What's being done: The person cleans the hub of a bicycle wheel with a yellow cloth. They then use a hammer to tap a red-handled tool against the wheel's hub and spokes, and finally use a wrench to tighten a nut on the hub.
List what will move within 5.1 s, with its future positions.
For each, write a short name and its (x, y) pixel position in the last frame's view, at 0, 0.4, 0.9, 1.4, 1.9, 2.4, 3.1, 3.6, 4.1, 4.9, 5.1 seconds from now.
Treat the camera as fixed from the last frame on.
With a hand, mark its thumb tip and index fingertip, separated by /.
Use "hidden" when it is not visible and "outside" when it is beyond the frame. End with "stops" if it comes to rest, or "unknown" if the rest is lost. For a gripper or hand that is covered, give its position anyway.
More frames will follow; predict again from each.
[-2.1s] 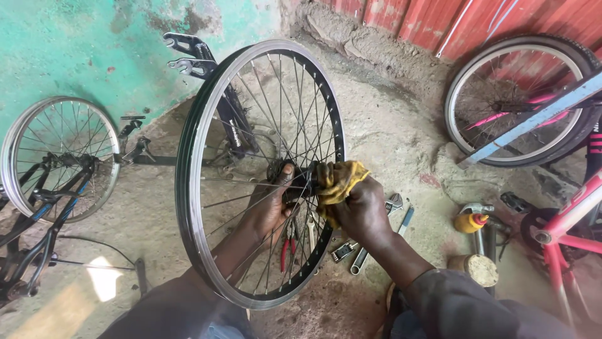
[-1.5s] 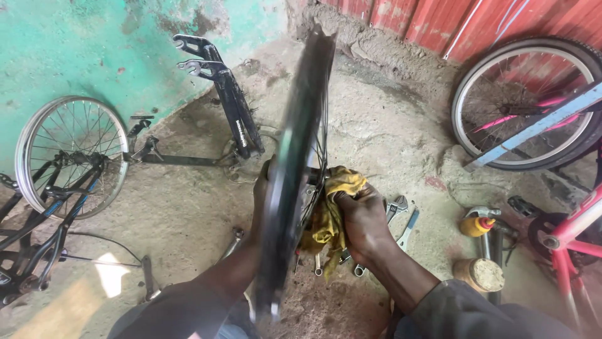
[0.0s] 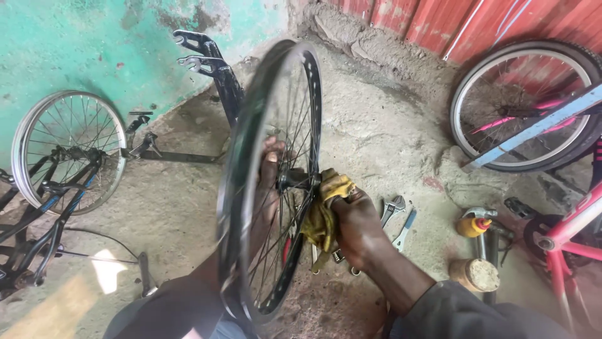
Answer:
black and silver tireless bicycle wheel: (271, 184) (246, 195) (236, 187) (240, 190) (250, 188) (275, 193) (247, 191) (251, 193) (257, 190) (307, 194) (302, 190)
dirty yellow cloth: (325, 212) (350, 199) (348, 196) (357, 189) (329, 201) (324, 217) (349, 185) (326, 213) (320, 242) (404, 174) (442, 151)
left hand: (268, 161)/(282, 161) (261, 163)/(273, 155) (255, 160)/(272, 156) (259, 166)/(272, 163) (271, 172)/(279, 166) (273, 168)/(283, 170) (271, 169)/(283, 168) (275, 169)/(286, 170) (276, 165)/(287, 168) (263, 171)/(274, 175) (280, 180)/(293, 181)
right hand: (332, 202)/(325, 199) (359, 171)/(354, 163) (340, 185)/(352, 174) (359, 174)/(364, 170) (313, 201)/(318, 192) (323, 197)/(319, 199) (335, 195)/(343, 187) (323, 204)/(330, 205) (329, 211)/(332, 210) (460, 138)/(436, 127) (461, 128)/(452, 116)

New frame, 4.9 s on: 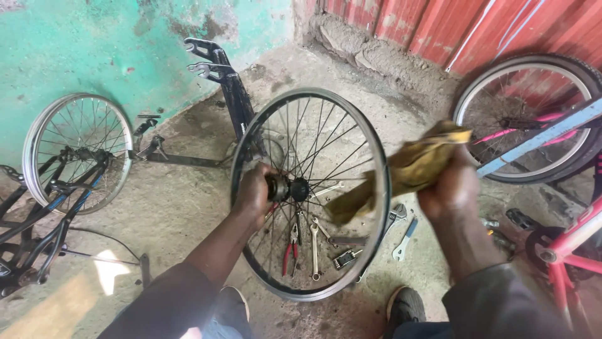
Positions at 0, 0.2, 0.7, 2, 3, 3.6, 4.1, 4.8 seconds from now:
black and silver tireless bicycle wheel: (309, 193) (303, 189) (289, 192) (298, 188) (328, 164) (328, 162) (313, 191) (319, 210)
dirty yellow cloth: (404, 171) (442, 148) (326, 243) (375, 213) stops
left hand: (265, 170)/(276, 174) (282, 178)/(295, 179) (303, 186)/(306, 200) (288, 174)/(294, 174) (304, 187)/(299, 168) (302, 176)/(295, 163) (293, 188)/(293, 193) (313, 213)/(316, 218)
right hand: (459, 139)/(436, 128) (460, 129)/(452, 117) (323, 216)/(321, 215) (385, 168)/(392, 174) (414, 149)/(414, 157) (422, 146)/(417, 157) (386, 178)/(406, 165) (397, 215)/(402, 201)

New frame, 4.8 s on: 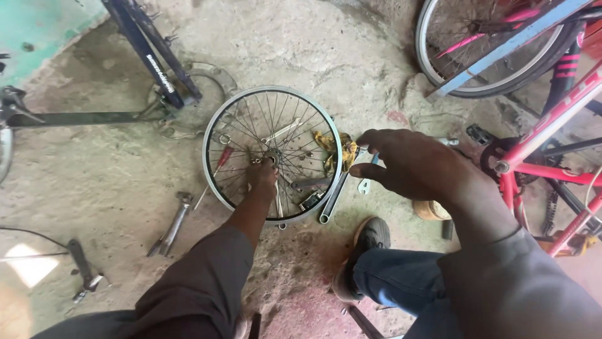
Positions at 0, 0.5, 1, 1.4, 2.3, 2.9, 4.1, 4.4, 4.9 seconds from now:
black and silver tireless bicycle wheel: (272, 155) (284, 161) (293, 151) (293, 151) (292, 159) (309, 154) (294, 153) stops
red-handled screwdriver: (215, 171) (215, 171) (215, 171) (215, 171) (215, 171) (215, 171) (185, 177) (181, 183) (275, 99)
metal pipe-handled makeshift hammer: (172, 226) (172, 226) (172, 226) (172, 226) (172, 226) (172, 226) (172, 226) (160, 225) (297, 128)
left hand: (265, 159)/(270, 165) (287, 170)/(286, 163) (302, 183)/(294, 172) (313, 193)/(303, 185) (279, 155)/(272, 148) (213, 183)/(208, 176) (182, 187)/(171, 180) (185, 190)/(176, 192) (295, 102)/(295, 109)
right hand: (358, 169)/(364, 147) (374, 146)/(372, 128) (376, 169)/(379, 172) (360, 170)/(377, 169) (336, 173)/(343, 185) (358, 165)/(356, 171) (355, 179)/(342, 187) (353, 178)/(342, 185) (304, 160)/(307, 136)

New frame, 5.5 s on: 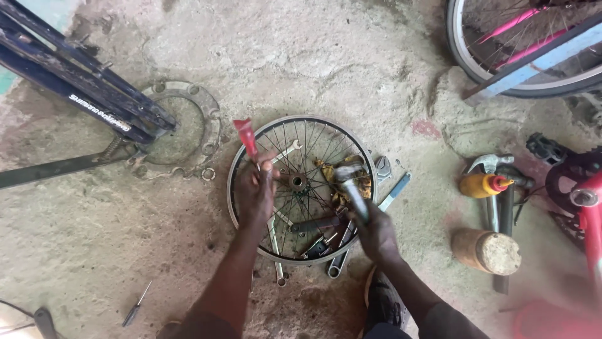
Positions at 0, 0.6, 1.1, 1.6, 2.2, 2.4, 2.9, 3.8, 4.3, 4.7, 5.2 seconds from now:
red-handled screwdriver: (253, 153) (279, 151) (284, 142) (312, 134) (354, 142) (352, 143) (311, 126) (358, 149) (360, 151) (339, 131) (336, 130)
metal pipe-handled makeshift hammer: (356, 196) (383, 208) (383, 210) (383, 209) (414, 126) (398, 130) (404, 180) (402, 142) (413, 137) (419, 137) (415, 142)
left hand: (268, 162)/(274, 157) (275, 125)/(287, 137) (290, 124)/(299, 137) (325, 134)/(324, 143) (361, 149)/(364, 149) (359, 149)/(360, 147) (322, 122)/(326, 122) (353, 159)/(356, 159) (351, 154)/(359, 157) (333, 135)/(344, 132) (331, 136)/(342, 131)
right hand: (346, 214)/(353, 210) (356, 227)/(370, 234) (355, 229)/(371, 237) (365, 220)/(371, 235) (406, 151)/(410, 145) (400, 156)/(406, 149) (378, 200)/(395, 210) (401, 169)/(407, 166) (411, 168)/(414, 164) (410, 165)/(413, 167) (408, 168)/(410, 173)

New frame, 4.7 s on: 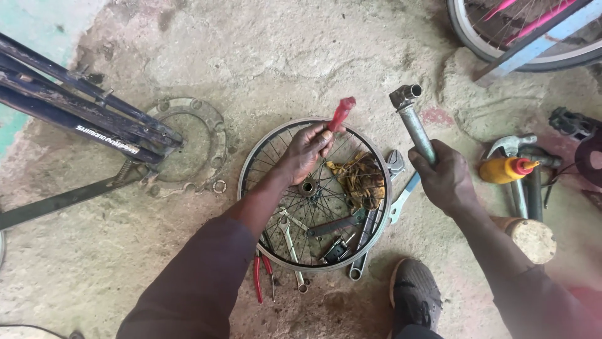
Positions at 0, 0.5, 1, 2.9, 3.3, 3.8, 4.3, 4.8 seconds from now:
red-handled screwdriver: (333, 130) (330, 129) (341, 133) (340, 139) (328, 144) (327, 147) (333, 163) (301, 165)
metal pipe-handled makeshift hammer: (416, 129) (411, 135) (440, 109) (445, 147) (426, 163) (422, 164) (465, 133) (486, 148)
left hand: (329, 134)/(340, 130) (327, 135)/(338, 128) (342, 143)/(349, 136) (335, 149)/(344, 141) (321, 151)/(333, 145) (321, 155)/(333, 150) (326, 168)/(337, 162) (299, 173)/(305, 170)
right hand: (413, 158)/(416, 160) (411, 161)/(413, 166) (437, 140)/(439, 135) (422, 185)/(426, 188) (420, 191)/(412, 192) (415, 192)/(407, 195) (452, 170)/(444, 172) (452, 178)/(449, 180)

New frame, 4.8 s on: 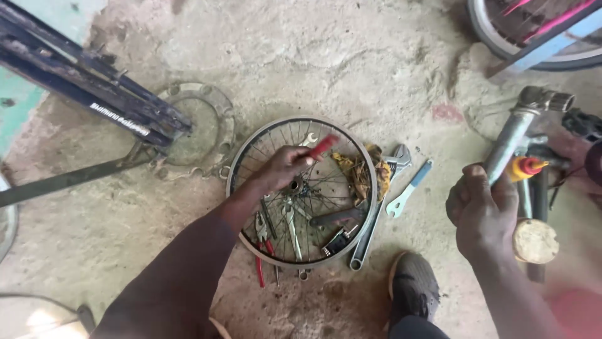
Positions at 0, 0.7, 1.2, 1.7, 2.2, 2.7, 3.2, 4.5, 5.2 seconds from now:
red-handled screwdriver: (314, 153) (310, 126) (335, 140) (337, 139) (298, 177) (299, 173) (297, 172) (297, 175) (293, 188)
metal pipe-handled makeshift hammer: (510, 141) (470, 156) (426, 133) (450, 128) (436, 157) (394, 181) (383, 189) (398, 187) (399, 185)
left hand: (312, 162)/(318, 159) (312, 129)/(323, 131) (332, 144)/(340, 151) (336, 146)/(342, 152) (304, 183)/(304, 173) (299, 182)/(294, 179) (297, 180)/(288, 183) (298, 185)/(290, 183) (299, 196)/(296, 206)
right hand: (471, 171)/(468, 173) (450, 180)/(439, 182) (415, 173)/(410, 167) (455, 179)/(473, 172) (431, 185)/(416, 185) (370, 206)/(388, 211) (367, 220)/(379, 218) (374, 214)/(385, 217) (377, 213)/(389, 212)

